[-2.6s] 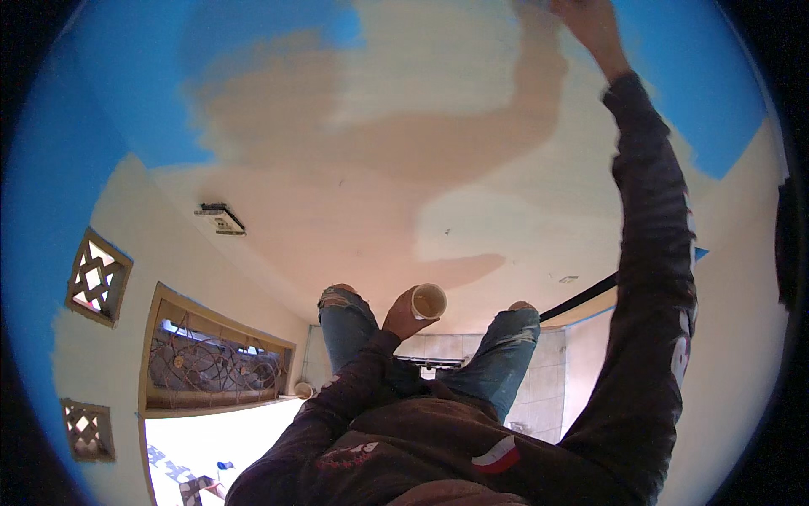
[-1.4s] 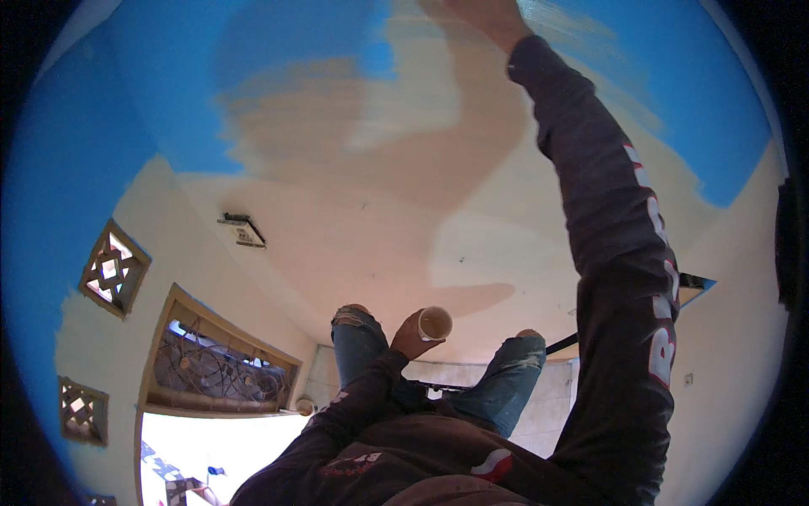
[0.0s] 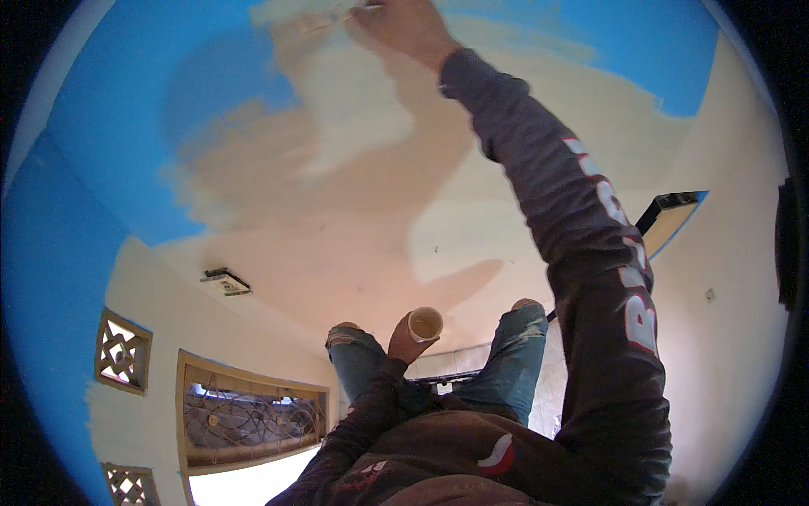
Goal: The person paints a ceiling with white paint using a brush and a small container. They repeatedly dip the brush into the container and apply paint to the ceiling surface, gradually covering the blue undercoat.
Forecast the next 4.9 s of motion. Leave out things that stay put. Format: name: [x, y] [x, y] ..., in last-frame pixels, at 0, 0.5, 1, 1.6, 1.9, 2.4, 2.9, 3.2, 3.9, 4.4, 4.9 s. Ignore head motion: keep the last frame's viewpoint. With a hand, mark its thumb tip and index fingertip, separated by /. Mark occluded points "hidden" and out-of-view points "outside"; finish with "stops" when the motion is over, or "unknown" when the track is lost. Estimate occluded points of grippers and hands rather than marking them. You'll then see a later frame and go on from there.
paintbrush with orange handle: [335, 16] [588, 27] [510, 12] [366, 20] [523, 38] [572, 38] [378, 20] [367, 33] [601, 34] [403, 17] [446, 8]
right hand: [354, 9]/[372, 8] [600, 38]/[608, 41] [521, 20]/[519, 18] [392, 28]/[406, 38] [527, 18]/[533, 18] [581, 49]/[591, 58] [382, 51]/[393, 55] [392, 45]/[402, 44] [610, 45]/[616, 52] [413, 48]/[418, 51] [472, 9]/[480, 9]

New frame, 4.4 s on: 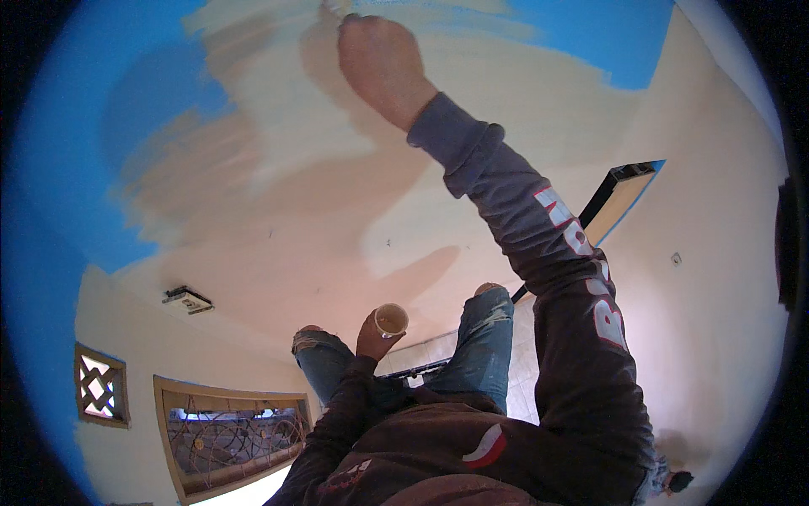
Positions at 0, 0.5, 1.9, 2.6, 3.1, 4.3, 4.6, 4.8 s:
paintbrush with orange handle: [338, 9] outside [254, 58] [528, 7] [413, 148] [476, 17] [373, 39] [411, 27]
right hand: [348, 40]/[353, 43] outside [272, 65]/[286, 64] [554, 25]/[558, 24] [449, 149]/[445, 153] [495, 37]/[501, 31] [408, 47]/[408, 39] [433, 34]/[435, 27]

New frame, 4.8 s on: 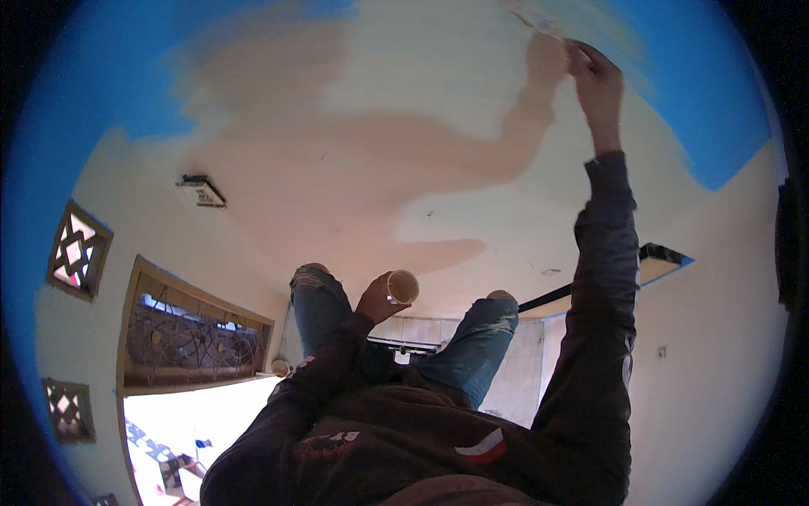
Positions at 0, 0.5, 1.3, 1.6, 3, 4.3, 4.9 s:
paintbrush with orange handle: [549, 29] [554, 187] [480, 251] [462, 263] [427, 274] [418, 281] [432, 287]
left hand: [408, 307]/[397, 273] [421, 303]/[408, 270] [418, 303]/[405, 271] [414, 302]/[400, 268] [415, 301]/[405, 271] [415, 305]/[408, 276] [415, 302]/[413, 278]
right hand: [568, 47]/[569, 40] [574, 209]/[568, 203] [506, 264]/[497, 253] [481, 261]/[477, 258] [443, 264]/[439, 268] [419, 284]/[419, 280] [457, 281]/[454, 291]

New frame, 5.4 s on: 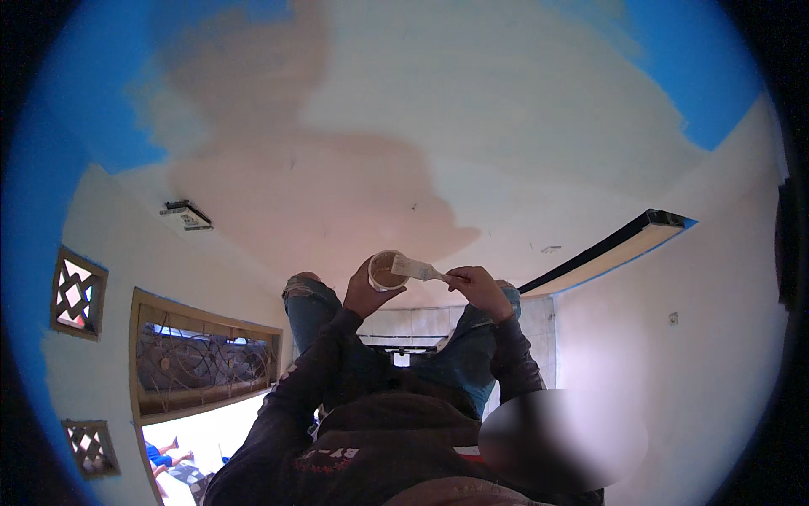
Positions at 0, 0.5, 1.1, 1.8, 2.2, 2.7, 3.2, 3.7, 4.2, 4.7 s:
small white paint cup: [388, 271] [386, 274] [389, 284] [390, 284] [389, 283] [387, 282] [381, 267] [400, 217] [409, 223] [420, 220]
paintbrush with orange handle: [423, 271] [418, 274] [414, 279] [417, 280] [417, 279] [420, 280] [419, 271] [443, 226] [447, 235] [463, 230]
left hand: [403, 290]/[387, 256] [401, 293]/[385, 260] [401, 302]/[389, 271] [404, 300]/[390, 270] [402, 299]/[389, 268] [401, 299]/[387, 267] [398, 283]/[379, 254] [416, 239]/[398, 202] [425, 246]/[409, 206] [436, 244]/[419, 203]
right hand: [446, 278]/[446, 279] [441, 281]/[442, 276] [437, 287]/[438, 281] [440, 288]/[441, 285] [440, 286]/[441, 284] [440, 288]/[442, 283] [445, 283]/[445, 279] [472, 243]/[474, 237] [476, 253]/[478, 250] [490, 251]/[492, 247]

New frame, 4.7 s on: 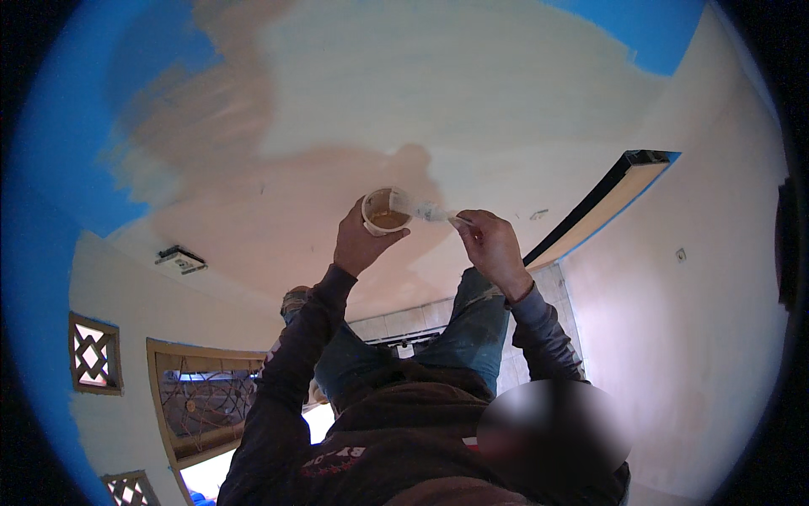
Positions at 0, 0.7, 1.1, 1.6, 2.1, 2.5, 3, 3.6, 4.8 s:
small white paint cup: [386, 211] [385, 206] [384, 204] [375, 206] [374, 269] [375, 286] [382, 287] stops
paintbrush with orange handle: [426, 211] [428, 206] [432, 197] [442, 110] outside outside [580, 7] outside [580, 12]
left hand: [406, 230]/[381, 196] [406, 226]/[381, 191] [404, 222]/[378, 190] [397, 224]/[369, 192] [392, 284]/[367, 258] [392, 301]/[368, 274] [398, 301]/[377, 274] stops
right hand: [457, 224]/[459, 221] [459, 218]/[462, 213] [462, 211]/[464, 209] [480, 132]/[473, 140] outside [562, 5]/[563, 2] [585, 17]/[591, 26] [379, 13]/[386, 11] [598, 21]/[597, 21]

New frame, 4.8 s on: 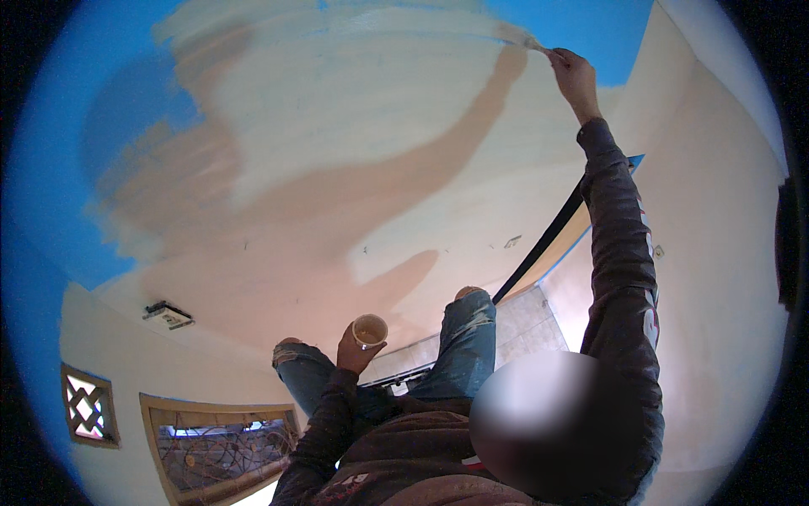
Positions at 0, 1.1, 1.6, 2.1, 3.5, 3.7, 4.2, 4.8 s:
paintbrush with orange handle: [531, 44] [282, 47] [498, 36] [539, 50] [280, 71] [357, 49] [537, 59] [498, 63]
right hand: [549, 50]/[548, 50] [287, 59]/[301, 56] [519, 45]/[523, 39] [543, 58]/[547, 64] [283, 82]/[290, 79] [372, 57]/[378, 48] [551, 65]/[551, 65] [507, 77]/[512, 84]

